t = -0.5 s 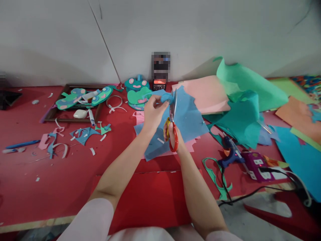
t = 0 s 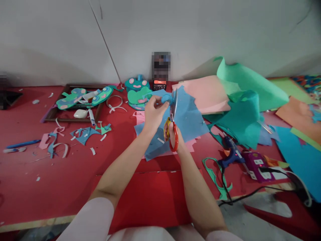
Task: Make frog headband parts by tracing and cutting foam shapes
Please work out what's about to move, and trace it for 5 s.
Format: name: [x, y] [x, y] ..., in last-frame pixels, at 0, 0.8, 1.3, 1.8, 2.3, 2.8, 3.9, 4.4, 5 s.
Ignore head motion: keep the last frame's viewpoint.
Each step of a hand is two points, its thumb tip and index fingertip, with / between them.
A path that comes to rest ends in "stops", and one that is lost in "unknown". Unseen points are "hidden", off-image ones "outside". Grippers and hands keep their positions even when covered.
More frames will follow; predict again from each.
red and yellow handled scissors: [173, 123] [173, 121] [178, 119] [178, 119] [177, 119] stops
left hand: [167, 102]/[164, 104] [167, 102]/[164, 103] [164, 100]/[162, 97] [163, 99]/[160, 97] [165, 100]/[160, 98] [169, 102]/[164, 100] [169, 103]/[165, 100] [169, 102]/[165, 100] [168, 100]/[164, 96]
right hand: [170, 122]/[166, 129] [169, 122]/[167, 130] [171, 119]/[173, 129] [170, 119]/[172, 129] [170, 120]/[171, 128] [169, 122]/[167, 128] [170, 121]/[168, 129] [169, 121]/[168, 130] [171, 119]/[170, 131]

